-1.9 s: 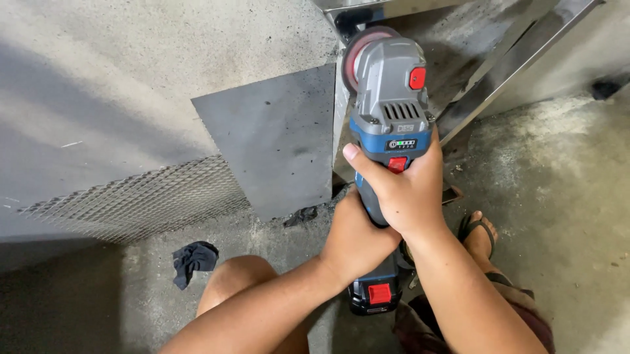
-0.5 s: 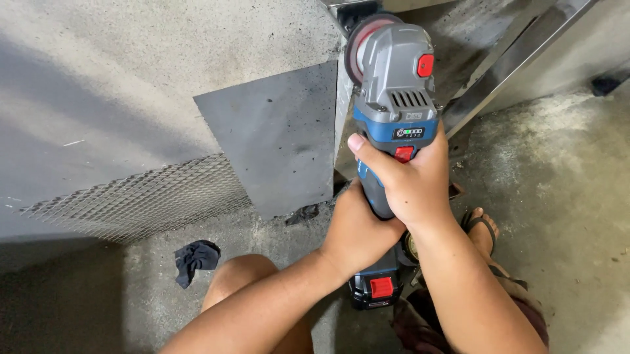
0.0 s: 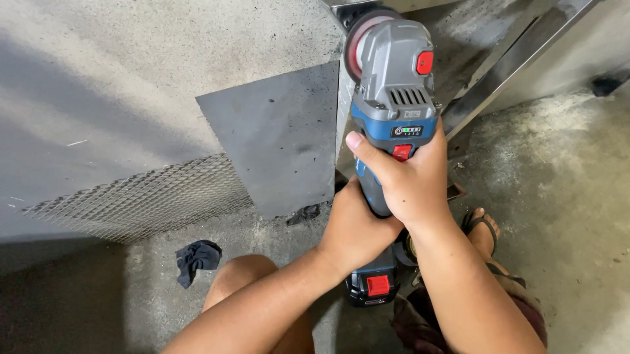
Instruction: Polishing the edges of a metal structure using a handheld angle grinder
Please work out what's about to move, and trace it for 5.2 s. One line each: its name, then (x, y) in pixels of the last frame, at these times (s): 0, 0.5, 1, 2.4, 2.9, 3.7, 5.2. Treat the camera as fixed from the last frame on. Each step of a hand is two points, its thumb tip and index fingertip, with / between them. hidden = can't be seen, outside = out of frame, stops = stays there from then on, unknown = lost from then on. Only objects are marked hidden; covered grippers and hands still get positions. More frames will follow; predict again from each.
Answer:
left hand: (401, 215)/(385, 186) (401, 214)/(388, 187) (392, 214)/(378, 183) (382, 216)/(371, 189) (381, 216)/(369, 188) (380, 220)/(369, 202) (381, 224)/(369, 204)
right hand: (361, 142)/(386, 108) (360, 139)/(390, 108) (350, 141)/(384, 107) (352, 130)/(396, 100) (353, 136)/(386, 109) (361, 131)/(396, 122) (364, 133)/(392, 127)

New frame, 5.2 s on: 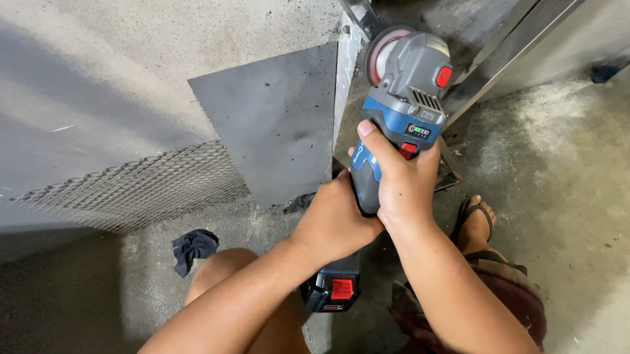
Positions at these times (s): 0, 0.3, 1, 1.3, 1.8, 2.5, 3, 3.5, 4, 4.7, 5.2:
blue and gray cordless angle grinder: (384, 155) (384, 158) (388, 161) (390, 166) (388, 162) (386, 161) (386, 164) (383, 163) (382, 163) (381, 164) (385, 169)
left hand: (378, 212)/(366, 193) (376, 215)/(365, 194) (393, 216)/(377, 196) (393, 221)/(378, 201) (404, 214)/(384, 194) (403, 211)/(381, 189) (401, 214)/(377, 191) (399, 212)/(376, 191) (399, 210)/(375, 189) (399, 210)/(374, 192) (400, 217)/(374, 196)
right hand: (360, 119)/(389, 112) (361, 120)/(390, 114) (366, 129)/(398, 119) (369, 134)/(398, 126) (359, 134)/(394, 122) (358, 134)/(394, 123) (359, 137)/(392, 125) (357, 136)/(390, 125) (356, 137)/(387, 126) (354, 140)/(386, 125) (358, 146)/(390, 132)

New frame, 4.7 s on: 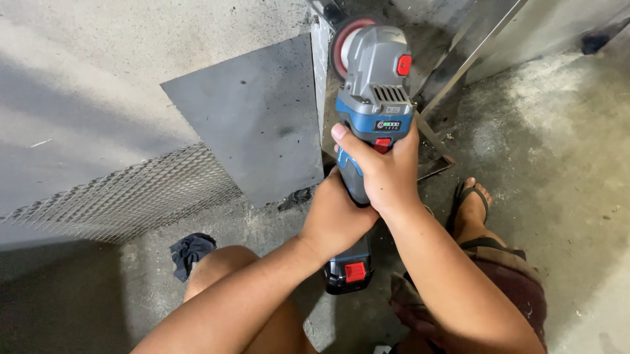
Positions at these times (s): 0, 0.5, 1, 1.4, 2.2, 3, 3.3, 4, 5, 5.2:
blue and gray cordless angle grinder: (366, 150) (371, 156) (367, 154) (362, 149) (360, 143) (355, 137) (357, 144) (365, 161) (366, 155) (365, 156)
right hand: (336, 127)/(369, 111) (341, 133)/(373, 118) (335, 131)/(370, 115) (331, 128)/(369, 109) (329, 121)/(369, 102) (313, 123)/(358, 92) (320, 128)/(360, 101) (336, 134)/(372, 123) (337, 127)/(374, 115) (334, 130)/(370, 116)

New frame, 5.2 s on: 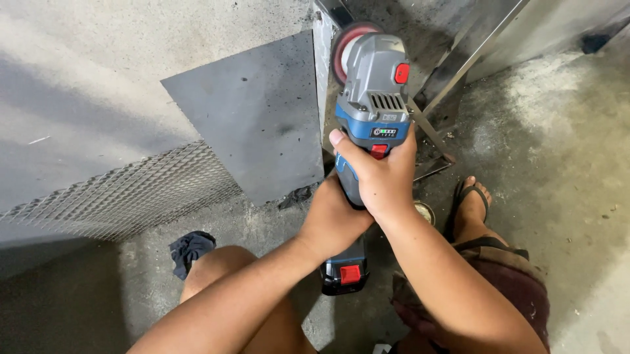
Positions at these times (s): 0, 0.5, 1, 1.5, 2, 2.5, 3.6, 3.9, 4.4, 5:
blue and gray cordless angle grinder: (363, 156) (367, 153) (366, 157) (366, 154) (366, 150) (368, 151) (363, 153) (362, 147) (357, 143) (355, 140)
left hand: (387, 202)/(363, 185) (388, 205)/(364, 185) (391, 202)/(364, 182) (392, 202)/(366, 181) (390, 200)/(364, 179) (390, 200)/(366, 180) (385, 198)/(358, 178) (387, 193)/(358, 173) (382, 190)/(353, 171) (383, 188)/(354, 170)
right hand: (331, 131)/(369, 117) (336, 126)/(374, 113) (337, 127)/(374, 116) (333, 127)/(370, 115) (333, 122)/(370, 110) (337, 123)/(373, 113) (332, 125)/(370, 113) (326, 122)/(364, 107) (323, 121)/(361, 104) (317, 117)/(358, 96)

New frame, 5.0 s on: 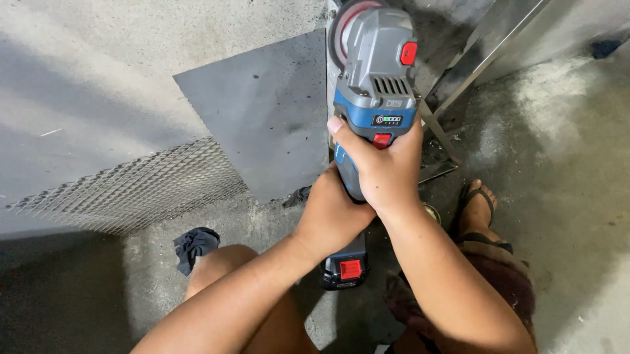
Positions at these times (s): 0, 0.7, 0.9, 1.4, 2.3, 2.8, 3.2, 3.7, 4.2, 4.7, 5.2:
blue and gray cordless angle grinder: (365, 143) (362, 139) (362, 143) (359, 134) (361, 148) (366, 153) (367, 158) (371, 165) (374, 159) (374, 161) (371, 156)
left hand: (391, 191)/(361, 172) (389, 185)/(358, 170) (387, 188)/(357, 172) (390, 185)/(359, 172) (388, 190)/(358, 181) (392, 196)/(365, 184) (388, 201)/(362, 188) (387, 210)/(363, 193) (395, 210)/(366, 187) (398, 202)/(366, 182) (394, 201)/(365, 184)
right hand: (329, 119)/(369, 99) (323, 119)/(367, 94) (328, 118)/(370, 98) (319, 119)/(364, 86) (322, 126)/(367, 97) (326, 129)/(368, 103) (340, 131)/(373, 115) (347, 134)/(378, 121) (350, 128)/(383, 117) (349, 129)/(384, 119) (338, 131)/(372, 115)

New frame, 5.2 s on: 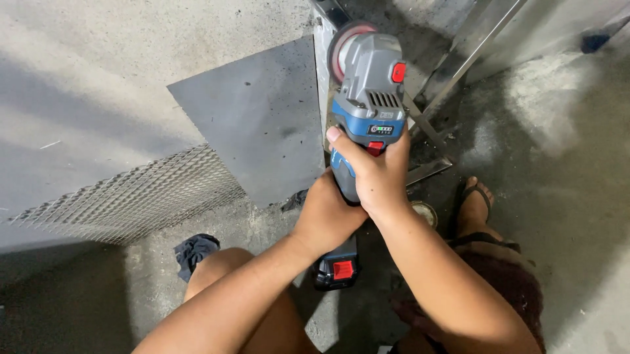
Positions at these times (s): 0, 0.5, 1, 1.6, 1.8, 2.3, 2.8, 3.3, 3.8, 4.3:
blue and gray cordless angle grinder: (359, 152) (364, 159) (362, 155) (368, 153) (370, 149) (386, 148) (376, 147) (364, 140) (366, 146) (362, 145)
left hand: (384, 195)/(357, 180) (381, 203)/(358, 189) (378, 204)/(358, 185) (374, 208)/(359, 189) (372, 204)/(357, 187) (383, 218)/(367, 188) (381, 212)/(361, 184) (371, 201)/(352, 182) (376, 198)/(352, 186) (375, 197)/(352, 183)
right hand: (325, 128)/(359, 112) (341, 127)/(372, 118) (339, 129)/(368, 116) (346, 123)/(368, 113) (346, 124)/(362, 117) (359, 117)/(379, 110) (345, 119)/(368, 111) (336, 115)/(351, 107) (343, 121)/(356, 113) (340, 115)/(354, 108)

